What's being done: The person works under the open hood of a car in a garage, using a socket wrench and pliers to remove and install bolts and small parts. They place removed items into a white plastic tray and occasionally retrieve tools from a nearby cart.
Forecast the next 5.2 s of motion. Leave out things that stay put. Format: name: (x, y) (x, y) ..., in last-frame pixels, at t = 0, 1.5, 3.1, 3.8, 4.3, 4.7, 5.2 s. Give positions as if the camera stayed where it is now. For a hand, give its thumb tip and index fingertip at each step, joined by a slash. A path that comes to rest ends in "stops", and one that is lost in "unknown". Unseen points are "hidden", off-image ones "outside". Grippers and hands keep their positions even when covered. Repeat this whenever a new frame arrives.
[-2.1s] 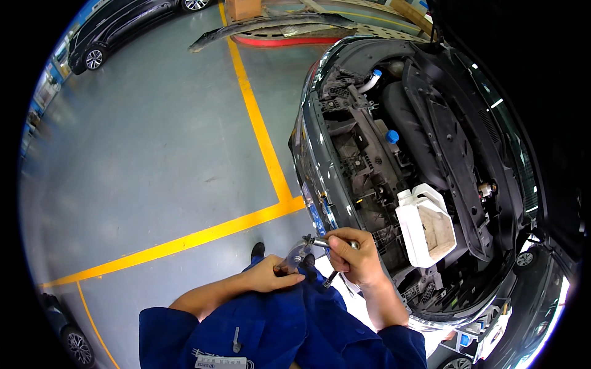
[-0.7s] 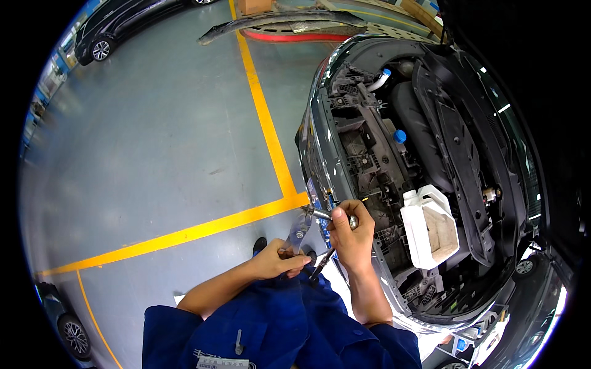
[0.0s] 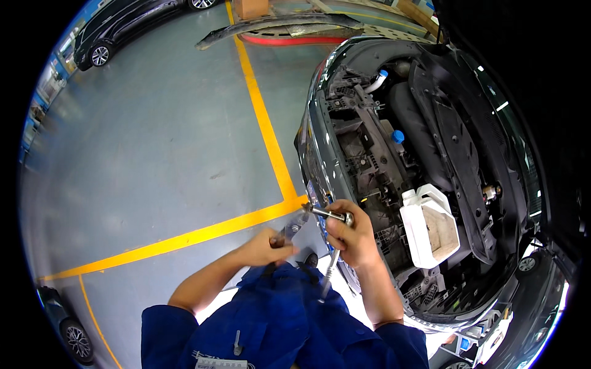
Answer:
chrome ratchet socket wrench: (340, 226) (341, 230) (353, 263) (392, 280) (408, 272) (408, 280) (401, 282)
metal slip-joint pliers: (288, 232) (295, 246) (333, 265) (377, 284) (394, 272) (394, 277) (390, 277)
left hand: (298, 252)/(286, 259) (298, 270)/(283, 277) (320, 273)/(317, 272) (372, 295)/(368, 294) (387, 279)/(383, 278) (386, 278)/(382, 276) (379, 274)/(375, 273)
right hand: (329, 217)/(331, 213) (322, 233)/(325, 219) (385, 279)/(384, 273) (413, 297)/(417, 294) (413, 297)/(416, 295) (412, 295)/(409, 300) (412, 295)/(413, 297)

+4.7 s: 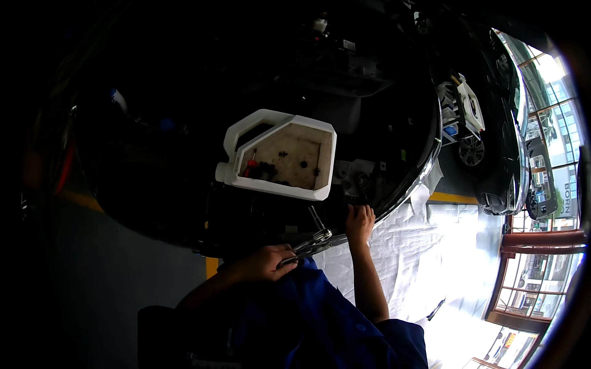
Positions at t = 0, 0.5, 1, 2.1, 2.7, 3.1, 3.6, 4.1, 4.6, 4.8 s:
chrome ratchet socket wrench: (320, 235) (316, 246) (313, 244) (309, 244) (329, 228) (340, 233) (335, 232) (348, 231) (373, 226) (398, 244)
metal slip-joint pliers: (304, 252) (301, 257) (296, 256) (289, 257) (309, 242) (319, 243) (318, 240) (320, 238) (317, 241) (310, 241)
left hand: (296, 268)/(295, 263) (287, 273)/(286, 270) (282, 271)/(281, 268) (281, 274)/(279, 271) (310, 261)/(310, 261) (318, 264)/(324, 258) (318, 260)/(315, 259) (324, 266)/(313, 266) (329, 259)/(322, 261) (322, 264)/(313, 268)
right hand: (352, 205)/(355, 211) (351, 206)/(355, 205) (353, 202)/(357, 209) (349, 202)/(356, 206) (354, 227)/(356, 220) (350, 228)/(349, 219) (345, 230)/(346, 222) (364, 233)/(362, 225) (376, 220)/(373, 215) (387, 238)/(396, 232)

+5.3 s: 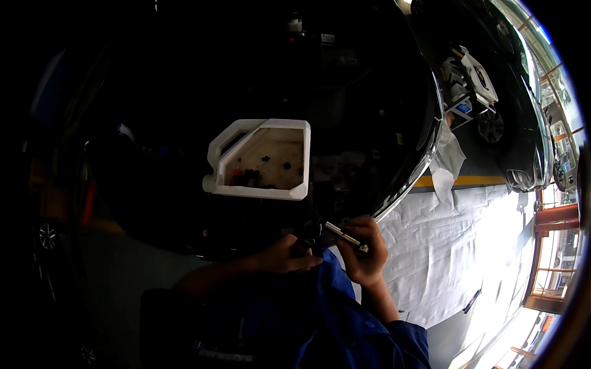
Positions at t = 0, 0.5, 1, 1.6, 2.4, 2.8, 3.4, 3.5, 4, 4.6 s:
chrome ratchet socket wrench: (354, 243) (343, 227) (360, 233) (356, 217) (360, 218) (357, 219) (360, 218) (359, 220) (360, 222) (357, 225)
metal slip-joint pliers: (307, 237) (311, 234) (314, 233) (318, 224) (315, 224) (315, 226) (317, 224) (317, 223) (317, 227) (322, 231)
left hand: (320, 263)/(303, 271) (321, 262)/(304, 269) (326, 255)/(308, 265) (332, 247)/(313, 260) (330, 247)/(313, 260) (330, 251)/(314, 263) (331, 250)/(315, 262) (331, 249)/(315, 261) (329, 252)/(311, 264) (329, 254)/(312, 265)
right hand: (338, 240)/(348, 231) (341, 229)/(349, 226) (344, 232)/(355, 218) (357, 207)/(367, 200) (357, 207)/(359, 201) (350, 213)/(358, 207) (349, 212)/(360, 207) (349, 209)/(357, 206) (354, 213)/(356, 211) (340, 221)/(342, 213)

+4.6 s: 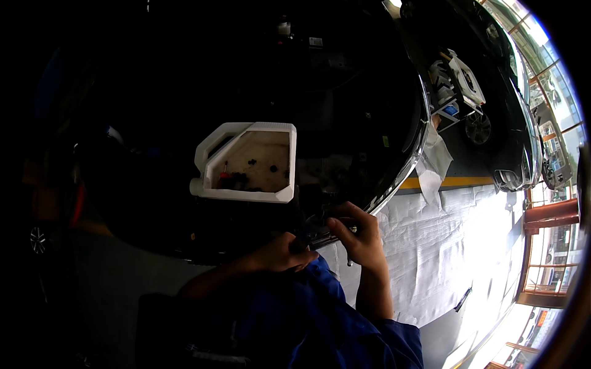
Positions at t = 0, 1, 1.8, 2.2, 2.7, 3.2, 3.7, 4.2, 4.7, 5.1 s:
chrome ratchet socket wrench: (345, 226) (346, 204) (338, 200) (348, 203) (338, 199) (335, 198) (338, 192) stops
metal slip-joint pliers: (310, 232) (289, 229) (285, 224) (276, 218) (279, 221) (283, 221) (281, 219) (273, 218) (259, 238) (256, 226)
left hand: (318, 255)/(301, 266) (292, 249)/(287, 258) (287, 246)/(283, 254) (281, 242)/(277, 252) (284, 242)/(279, 252) (285, 242)/(281, 251) (285, 241)/(281, 252) (275, 239)/(272, 246) (247, 246)/(244, 241) (249, 238)/(243, 229)
right hand: (328, 222)/(330, 214) (340, 203)/(344, 201) (338, 206)/(343, 199) (346, 206)/(347, 197) (340, 205)/(339, 196) (337, 204)/(338, 194) (336, 201)/(342, 192) (335, 201)/(342, 191) (333, 197)/(341, 190) (337, 202)/(344, 191)

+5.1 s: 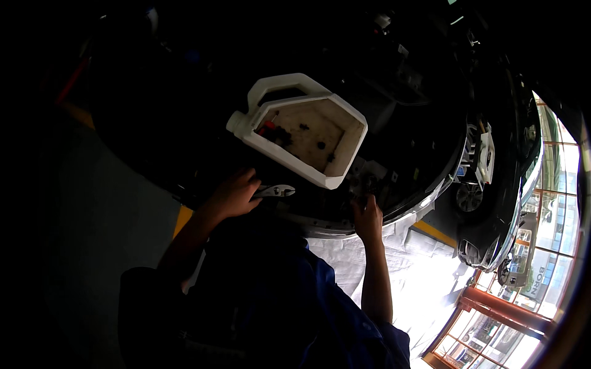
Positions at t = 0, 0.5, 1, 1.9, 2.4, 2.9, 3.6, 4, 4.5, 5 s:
chrome ratchet socket wrench: (361, 199) (360, 200) (366, 220) (323, 244) (324, 242) (324, 242) (321, 242) (314, 243) (296, 233) (297, 232)
left hand: (258, 201)/(254, 189) (258, 194)/(260, 180) (262, 197)/(269, 180) (329, 267)/(331, 266) (331, 263)/(333, 262) (330, 262)/(333, 261) (327, 263)/(329, 262) (323, 265)/(325, 265) (307, 252)/(314, 254) (303, 254)/(312, 256)
right hand: (355, 204)/(365, 197) (354, 204)/(364, 199) (359, 209)/(367, 197) (355, 209)/(357, 205) (355, 207)/(356, 203) (353, 206)/(355, 205) (350, 202)/(355, 205) (349, 206)/(352, 206) (347, 206)/(348, 202) (343, 205)/(346, 201)

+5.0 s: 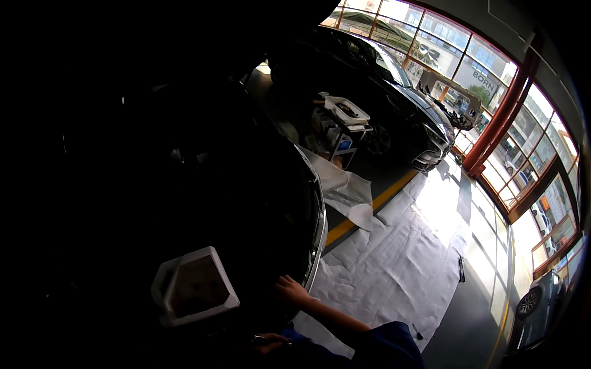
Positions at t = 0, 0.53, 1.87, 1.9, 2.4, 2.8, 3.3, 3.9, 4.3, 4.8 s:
chrome ratchet socket wrench: (260, 339) (263, 343) (264, 344) (264, 344) (266, 343) (266, 342) (268, 343) (269, 341) (270, 340) (238, 331)
left hand: (280, 345)/(288, 340) (284, 347)/(291, 344) (288, 349)/(294, 345) (287, 348)/(293, 345) (288, 347)/(294, 343) (289, 348)/(295, 344) (288, 347)/(295, 343) (289, 346)/(295, 342) (290, 344)/(296, 340) (271, 333)/(265, 321)
right hand: (273, 293)/(272, 289) (273, 294)/(277, 292) (276, 293)/(276, 291) (276, 292)/(276, 291) (274, 290)/(275, 286) (274, 290)/(277, 286) (274, 289)/(277, 287) (275, 289)/(278, 285) (276, 288)/(276, 284) (277, 313)/(271, 311)

